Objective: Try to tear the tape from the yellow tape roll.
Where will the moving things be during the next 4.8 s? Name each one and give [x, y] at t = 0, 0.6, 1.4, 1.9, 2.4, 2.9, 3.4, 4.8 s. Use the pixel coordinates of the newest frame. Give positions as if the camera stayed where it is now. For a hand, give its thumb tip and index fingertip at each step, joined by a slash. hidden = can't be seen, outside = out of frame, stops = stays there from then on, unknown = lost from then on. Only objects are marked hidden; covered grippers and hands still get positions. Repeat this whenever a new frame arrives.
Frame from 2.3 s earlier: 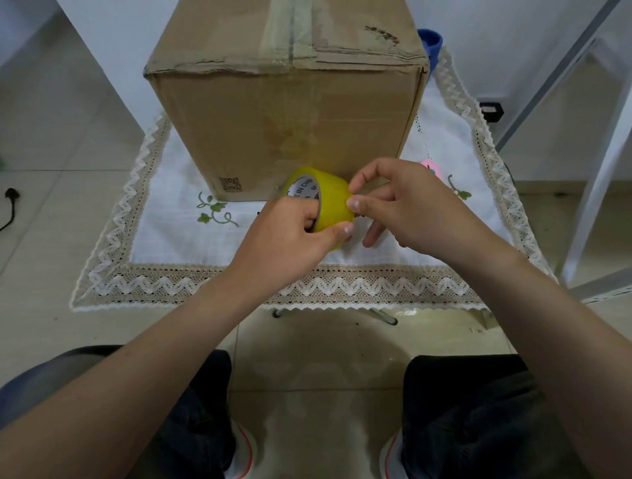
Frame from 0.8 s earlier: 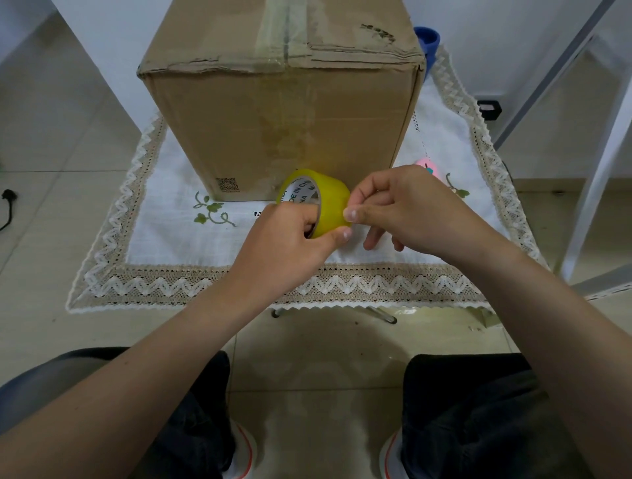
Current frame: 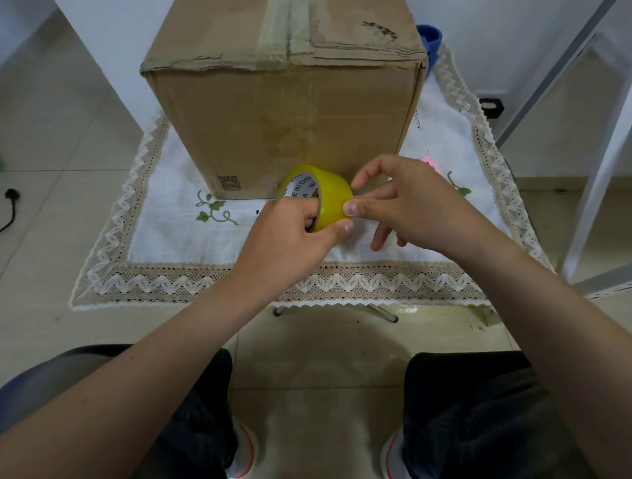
left hand: [349, 218]/[331, 236] [348, 220]/[332, 235] [350, 216]/[335, 232] [352, 225]/[311, 244] [355, 233]/[314, 252] [348, 219]/[320, 246] [355, 222]/[319, 243] [347, 213]/[315, 244]
right hand: [346, 205]/[359, 191] [347, 206]/[358, 203] [347, 204]/[359, 202] [353, 194]/[353, 197] [364, 206]/[364, 212] [348, 191]/[351, 191] [360, 196]/[361, 207] [353, 185]/[350, 193]

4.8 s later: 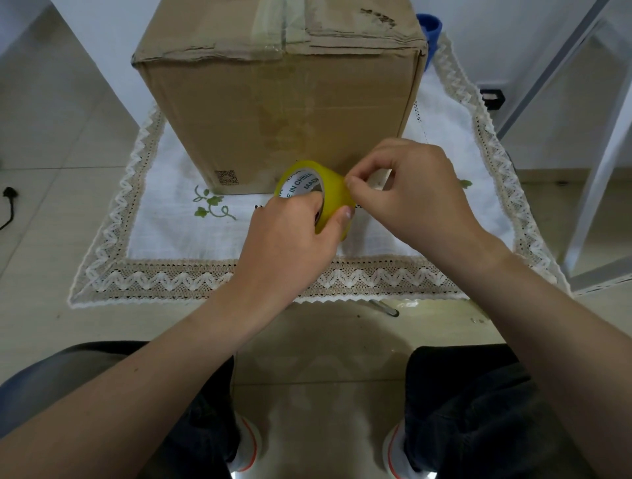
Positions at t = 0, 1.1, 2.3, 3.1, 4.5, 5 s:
yellow tape roll: [316, 197] [315, 196] [316, 202] [326, 212] [330, 225] [338, 215]
left hand: [346, 207]/[314, 238] [342, 199]/[312, 232] [335, 180]/[307, 212] [331, 177]/[342, 211] [333, 180]/[349, 212] [333, 175]/[323, 162]
right hand: [352, 178]/[349, 187] [351, 179]/[348, 184] [339, 174]/[341, 176] [349, 159]/[349, 161] [340, 164]/[350, 164] [344, 167]/[355, 162]

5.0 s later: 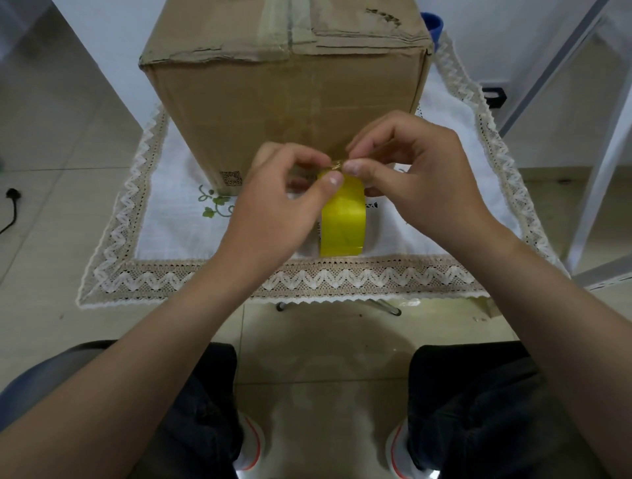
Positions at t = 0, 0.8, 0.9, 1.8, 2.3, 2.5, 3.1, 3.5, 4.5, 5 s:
left hand: [337, 174]/[327, 161] [324, 164]/[340, 161] [322, 163]/[339, 157] [336, 176]/[341, 168] [331, 175]/[337, 170] [329, 172]/[337, 169] [330, 170]/[339, 163] [334, 169]/[340, 169] [333, 165]/[333, 163] [333, 168]/[335, 152]
right hand: [347, 166]/[358, 161] [342, 172]/[351, 167] [340, 173]/[349, 168] [345, 168]/[353, 165] [353, 168]/[348, 159] [353, 168]/[345, 119] [357, 166]/[351, 178] [351, 171]/[344, 180] [346, 173]/[341, 180] [341, 176]/[337, 177]

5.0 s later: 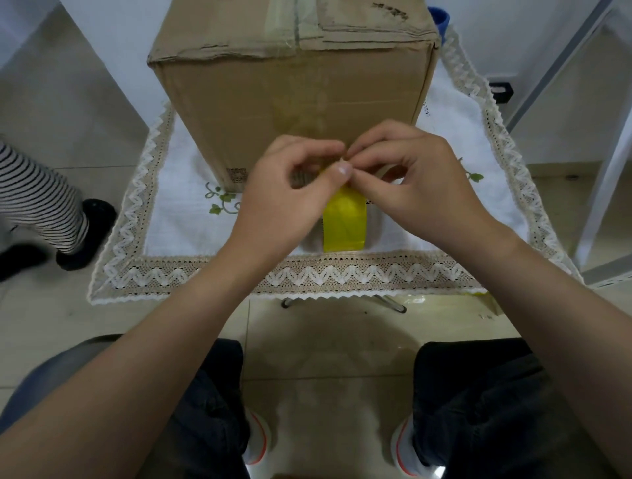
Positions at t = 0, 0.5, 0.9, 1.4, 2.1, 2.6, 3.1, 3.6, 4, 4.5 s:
yellow tape roll: [345, 211] [343, 214] [346, 215] [347, 218] [349, 215] [349, 215] [347, 215] [349, 210] [354, 205] [399, 164]
left hand: [339, 163]/[342, 147] [341, 164]/[339, 158] [342, 168]/[344, 160] [326, 170]/[339, 159] [331, 164]/[341, 164] [337, 162]/[344, 162] [336, 160]/[342, 170] [327, 166]/[325, 177] [346, 190]/[355, 205] [378, 176]/[389, 189]
right hand: [347, 172]/[343, 172] [346, 174]/[344, 176] [346, 178]/[343, 172] [345, 173]/[350, 179] [345, 171]/[351, 174] [346, 172]/[352, 175] [343, 176]/[345, 172] [349, 163]/[356, 172] [353, 161]/[378, 172] [380, 124]/[406, 164]

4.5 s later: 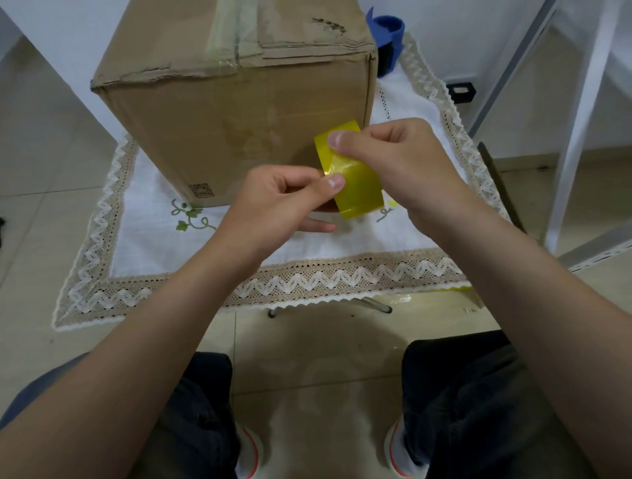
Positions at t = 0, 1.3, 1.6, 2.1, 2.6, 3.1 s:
yellow tape roll: [350, 171] [475, 161] [475, 161] [475, 161] [477, 153] [428, 135]
small pink box cutter: hidden [398, 159] [398, 159] [372, 161] [377, 170] [377, 170]
left hand: [331, 184]/[344, 195] [362, 190]/[382, 205] [332, 175]/[354, 190] [316, 173]/[339, 190] [319, 172]/[342, 191] [323, 178]/[344, 197]
right hand: [326, 134]/[361, 170] [409, 158]/[411, 119] [407, 163]/[382, 140] [378, 160]/[371, 171] [405, 177]/[417, 147] [399, 153]/[413, 119]

